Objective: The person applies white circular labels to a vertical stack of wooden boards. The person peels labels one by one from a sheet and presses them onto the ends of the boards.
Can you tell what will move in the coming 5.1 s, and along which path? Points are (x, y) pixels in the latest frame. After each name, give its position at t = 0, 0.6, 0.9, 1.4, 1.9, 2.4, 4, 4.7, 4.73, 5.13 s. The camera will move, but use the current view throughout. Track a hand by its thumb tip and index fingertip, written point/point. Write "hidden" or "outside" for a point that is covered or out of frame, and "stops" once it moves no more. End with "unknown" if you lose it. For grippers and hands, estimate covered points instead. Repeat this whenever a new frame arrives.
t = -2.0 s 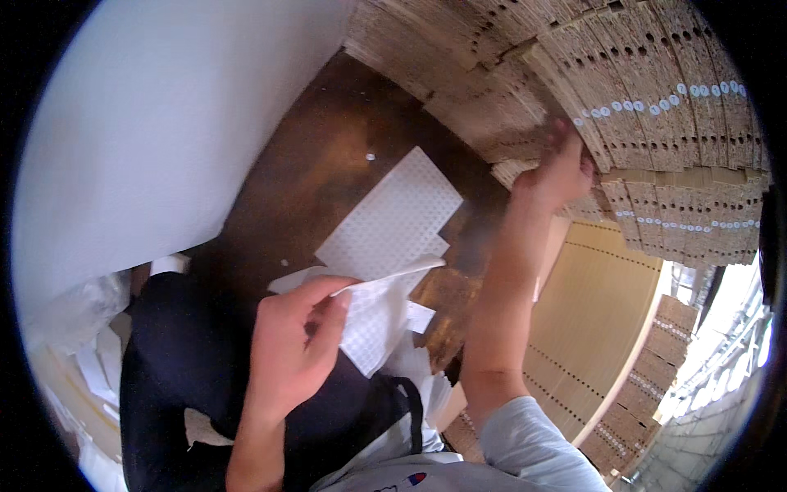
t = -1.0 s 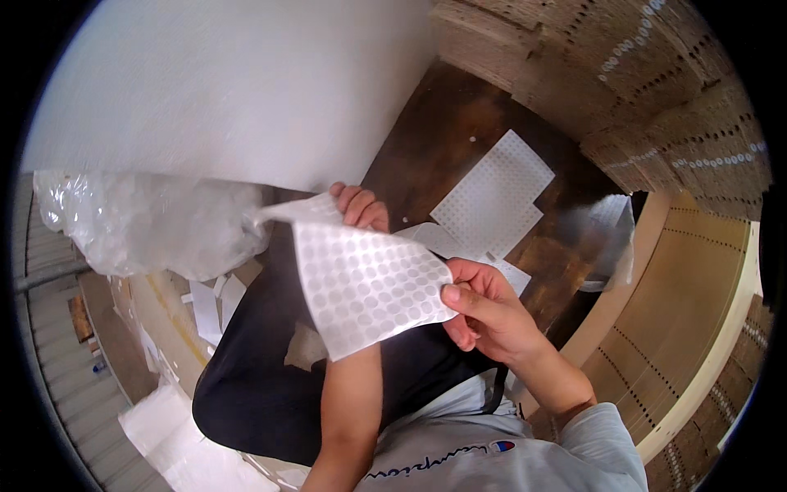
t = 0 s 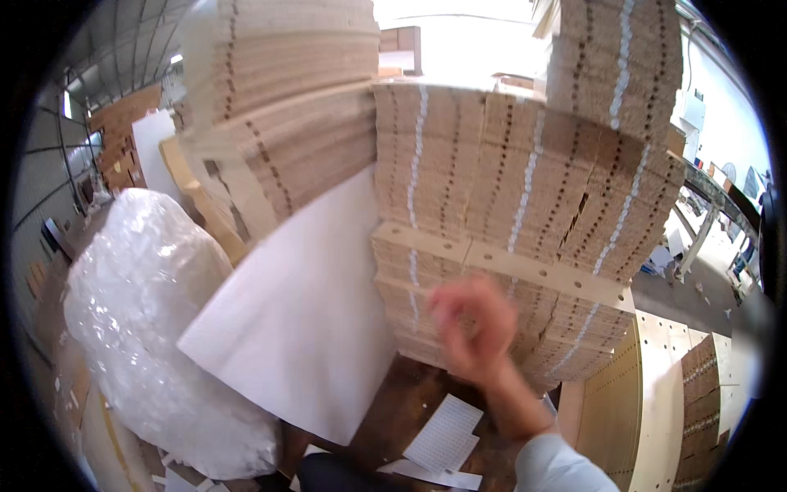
sheet of round labels printed with 7: hidden (428, 87) (440, 75) (430, 77) (350, 374) (394, 447) (399, 482) (392, 473) (392, 473) (363, 473)
left hand: outside outside outside/(260, 491) (365, 479)/(364, 446) (336, 386)/(346, 369) (369, 444)/(354, 424) (391, 475)/(389, 472) (386, 457)/(383, 454) (383, 457)/(380, 454) (356, 461)/(357, 459)
right hand: (434, 311)/(430, 299) (434, 101)/(449, 97) (458, 98)/(458, 98) (459, 89)/(453, 84) (390, 450)/(380, 438) (428, 459)/(428, 425) (418, 468)/(430, 471) (410, 462)/(400, 449) (407, 461)/(397, 448) (379, 457)/(366, 449)

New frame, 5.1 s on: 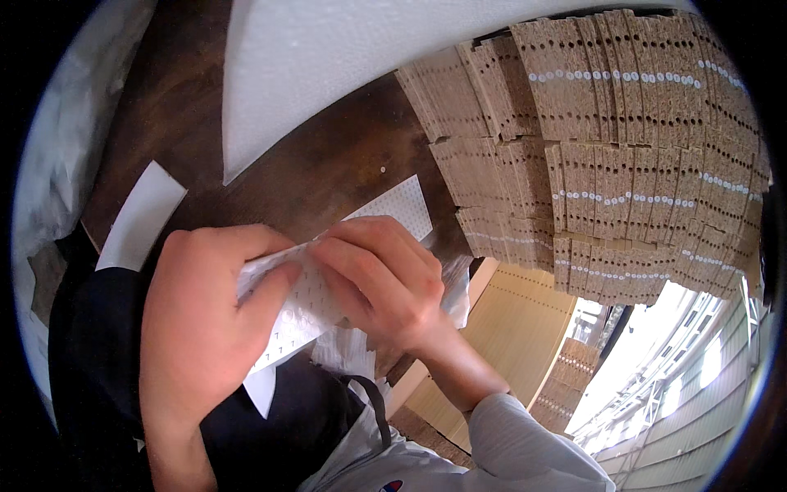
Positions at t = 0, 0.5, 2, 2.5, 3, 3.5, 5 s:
sheet of round labels printed with 7: (295, 310) (327, 310) (343, 296) (362, 289) (355, 296) (359, 304) (342, 312)
left hand: (289, 270)/(284, 260) (326, 270)/(319, 267) (328, 281)/(320, 274) (333, 319)/(328, 281) (328, 313)/(319, 290) (330, 311)/(325, 297) (323, 310)/(315, 298)
right hand: (330, 264)/(324, 243) (351, 281)/(359, 264) (533, 193)/(540, 202) (556, 190)/(553, 190) (552, 188)/(548, 192) (545, 195)/(547, 205) (533, 188)/(547, 201)

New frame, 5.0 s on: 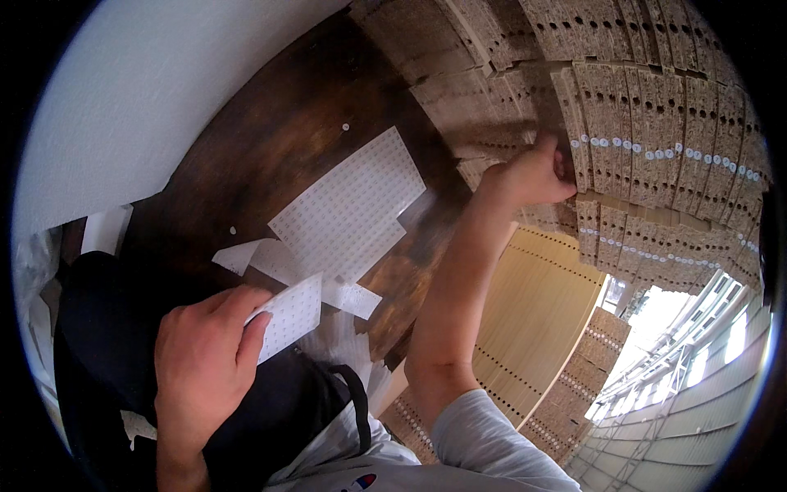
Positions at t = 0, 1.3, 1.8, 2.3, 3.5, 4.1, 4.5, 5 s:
sheet of round labels printed with 7: (288, 316) (306, 304) (296, 300) (283, 299) (312, 303) stops
left hand: (263, 316)/(256, 301) (283, 290)/(273, 272) (288, 262)/(283, 260) (265, 258)/(255, 283) (271, 280)/(266, 297) (272, 284)/(261, 305) stops
right hand: (550, 133)/(570, 150) (376, 213)/(384, 195) (326, 268)/(337, 243) (301, 272)/(305, 254) (523, 121)/(527, 120) (530, 124)/(528, 138) (521, 129)/(534, 143) (520, 120)/(534, 138)

